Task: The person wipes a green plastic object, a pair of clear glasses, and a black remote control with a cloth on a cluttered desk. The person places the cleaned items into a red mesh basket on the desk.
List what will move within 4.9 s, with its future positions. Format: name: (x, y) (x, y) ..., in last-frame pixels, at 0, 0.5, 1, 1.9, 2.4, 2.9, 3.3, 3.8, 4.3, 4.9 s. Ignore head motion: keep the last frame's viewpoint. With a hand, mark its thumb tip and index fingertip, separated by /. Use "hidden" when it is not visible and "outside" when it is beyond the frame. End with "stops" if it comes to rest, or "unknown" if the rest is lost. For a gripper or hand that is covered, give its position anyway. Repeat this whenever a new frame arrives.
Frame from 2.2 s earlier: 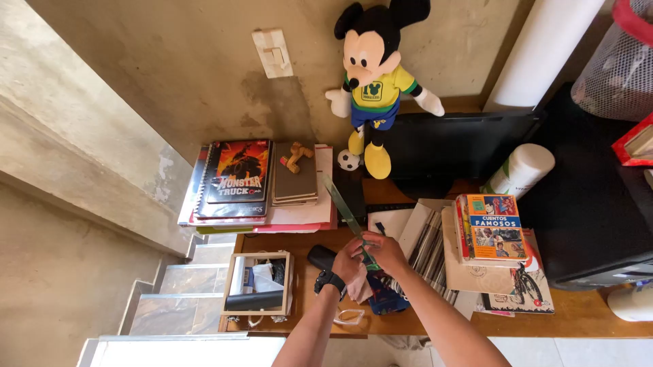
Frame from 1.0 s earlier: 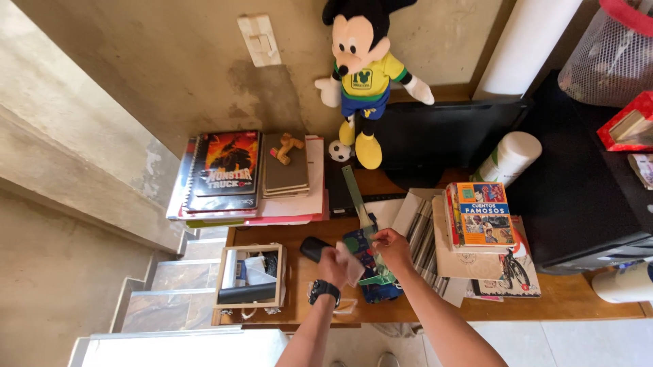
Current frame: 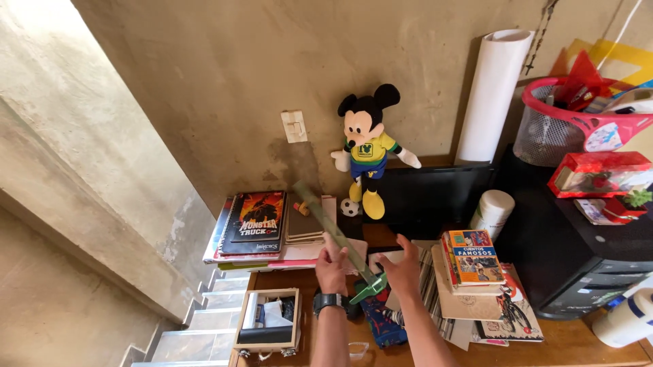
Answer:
green transparent plastic T-square ruler: (339, 241) (332, 235) (330, 224) (341, 222) (341, 222) (333, 226) (334, 228) (350, 247) (376, 249) (362, 254)
pale pink cloth: (345, 254) (317, 248) (350, 238) (359, 239) (369, 253) (339, 225) (346, 239) (333, 244) (347, 256) (352, 247)
left hand: (346, 248)/(337, 245) (307, 245)/(311, 241) (351, 248)/(349, 237) (353, 258)/(357, 242) (372, 270)/(367, 251) (341, 235)/(338, 229) (343, 248)/(340, 235) (332, 245)/(328, 240) (345, 260)/(342, 249) (351, 257)/(351, 247)
right hand: (377, 252)/(396, 235) (377, 263)/(369, 254) (376, 263)/(366, 250) (383, 263)/(374, 249) (382, 265)/(375, 252) (381, 270)/(372, 254) (386, 270)/(377, 256) (387, 274)/(387, 249) (404, 260)/(399, 239) (387, 258)/(371, 244)

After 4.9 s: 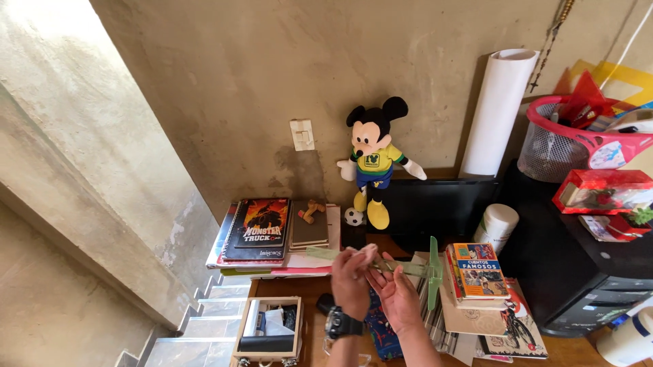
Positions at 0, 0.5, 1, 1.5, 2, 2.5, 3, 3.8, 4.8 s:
green transparent plastic T-square ruler: (375, 263) (378, 259) (373, 257) (387, 264) (384, 263) (397, 265) (388, 263) (404, 276) (410, 275)
pale pink cloth: (365, 256) (358, 254) (378, 252) (363, 256) (362, 254) (346, 254) (322, 261) (333, 264) (340, 251)
left hand: (365, 266)/(365, 256) (367, 267)/(371, 261) (393, 269)/(396, 260) (368, 266)/(375, 260) (374, 266)/(380, 265) (345, 255)/(352, 251) (316, 262)/(317, 254) (336, 263)/(332, 260) (340, 263)/(334, 254)
right hand: (401, 268)/(384, 254) (403, 269)/(390, 254) (401, 273)/(390, 265) (415, 268)/(400, 257) (411, 267)/(395, 256) (423, 267)/(409, 256) (413, 269)/(403, 257) (394, 275)/(385, 269) (393, 271)/(380, 262)

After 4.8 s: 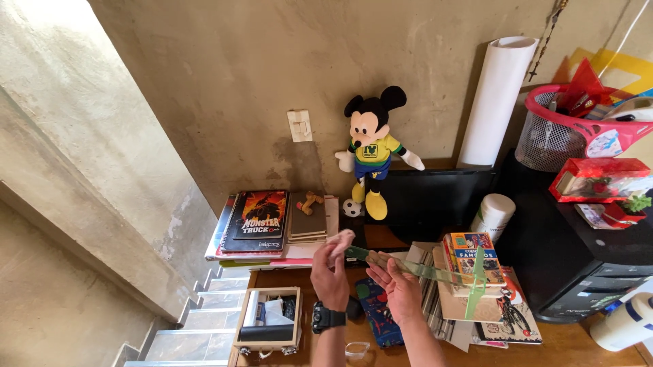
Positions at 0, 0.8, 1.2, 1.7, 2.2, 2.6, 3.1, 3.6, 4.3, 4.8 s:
green transparent plastic T-square ruler: (410, 267) (416, 266) (414, 270) (411, 266) (416, 267) (411, 265) (411, 265) (409, 266) (407, 258) (390, 262)
pale pink cloth: (340, 244) (339, 254) (340, 258) (341, 247) (349, 251) (377, 258) (390, 256) (379, 248) (364, 264) (342, 256)
left hand: (340, 256)/(334, 246) (339, 258)/(336, 253) (341, 262)/(338, 256) (339, 252)/(333, 240) (342, 258)/(348, 248) (371, 266)/(376, 252) (388, 259)/(394, 252) (382, 257)/(384, 249) (359, 268)/(356, 265) (337, 262)/(332, 259)
right hand: (393, 263)/(380, 255) (406, 260)/(389, 257) (408, 264)/(396, 260) (401, 264)/(393, 252) (404, 267)/(393, 255) (401, 264)/(392, 250) (401, 265)/(393, 254) (400, 264)/(389, 254) (411, 260)/(398, 253) (425, 262)/(417, 246)

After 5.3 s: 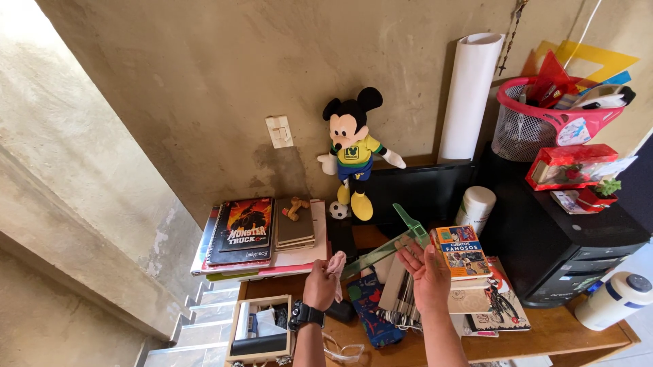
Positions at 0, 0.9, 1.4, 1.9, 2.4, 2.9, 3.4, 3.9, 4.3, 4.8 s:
green transparent plastic T-square ruler: (373, 256) (369, 260) (356, 279) (312, 325) (357, 274) (342, 220) (349, 219) (337, 274) (367, 213) (389, 265)
pale pink cloth: (337, 268) (355, 287) (365, 275) (360, 252) (325, 227) (372, 231) (385, 234) (387, 231) (366, 233) (340, 232)
left hand: (331, 272)/(329, 268) (346, 296)/(342, 283) (362, 278)/(353, 273) (358, 254)/(349, 252) (328, 233)/(313, 222) (364, 239)/(368, 227) (374, 236)/(378, 230) (386, 239)/(384, 232) (372, 234)/(359, 223) (342, 233)/(339, 221)
right hand: (432, 250)/(421, 237) (424, 223)/(413, 223) (386, 241)/(381, 239) (379, 252)/(373, 253) (385, 237)/(379, 236) (386, 235)/(375, 227) (392, 235)/(386, 224) (403, 227)/(381, 231) (413, 237)/(370, 220) (384, 238)/(387, 220)

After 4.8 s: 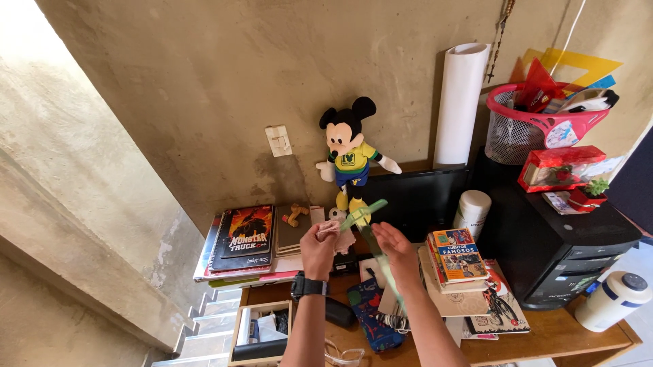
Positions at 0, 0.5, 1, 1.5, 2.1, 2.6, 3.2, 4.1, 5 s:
green transparent plastic T-square ruler: (384, 265) (372, 288) (361, 308) (363, 321) (361, 310) (367, 287) (365, 285) (366, 280) (383, 259)
pale pink cloth: (336, 233) (324, 230) (361, 232) (389, 236) (377, 228) (349, 230) (358, 232) (364, 236) (377, 251)
left hand: (338, 234)/(334, 223) (326, 230)/(319, 224) (366, 227)/(370, 231) (391, 247)/(401, 240) (371, 231)/(380, 224) (346, 228)/(340, 219) (369, 232)/(361, 225) (374, 241)/(371, 229) (387, 260)/(382, 246)
right hand: (378, 239)/(381, 222) (368, 246)/(368, 233) (361, 251)/(355, 244) (364, 249)/(357, 248) (367, 246)/(369, 233) (375, 240)/(374, 229) (384, 227)/(374, 220) (386, 222)/(371, 217) (420, 196)/(404, 187)

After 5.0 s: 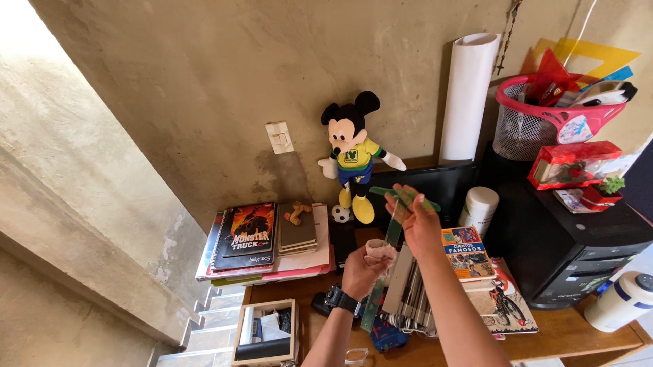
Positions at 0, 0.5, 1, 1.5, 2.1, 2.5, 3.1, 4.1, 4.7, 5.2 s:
green transparent plastic T-square ruler: (386, 260) (385, 246) (383, 229) (384, 232) (397, 208) (388, 198) (415, 179) (390, 214) (370, 241) (363, 283)
pale pink cloth: (380, 252) (376, 250) (373, 241) (379, 246) (381, 260) (377, 253) (376, 268) (356, 272) (345, 297) (345, 336)
left hand: (390, 261)/(385, 246) (388, 259)/(383, 246) (387, 247)/(380, 235) (385, 244)/(384, 240) (391, 263)/(388, 258) (383, 255)/(380, 247) (379, 269)/(377, 259) (341, 266)/(335, 279) (333, 291)/(333, 282) (334, 330)/(330, 322)
right hand: (425, 195)/(407, 186) (418, 191)/(395, 183) (392, 225)/(380, 216) (392, 223)/(381, 214) (408, 198)/(396, 188) (393, 226)/(378, 217) (410, 205)/(397, 194) (393, 238)/(381, 228) (374, 264)/(364, 257) (368, 303)/(359, 298)

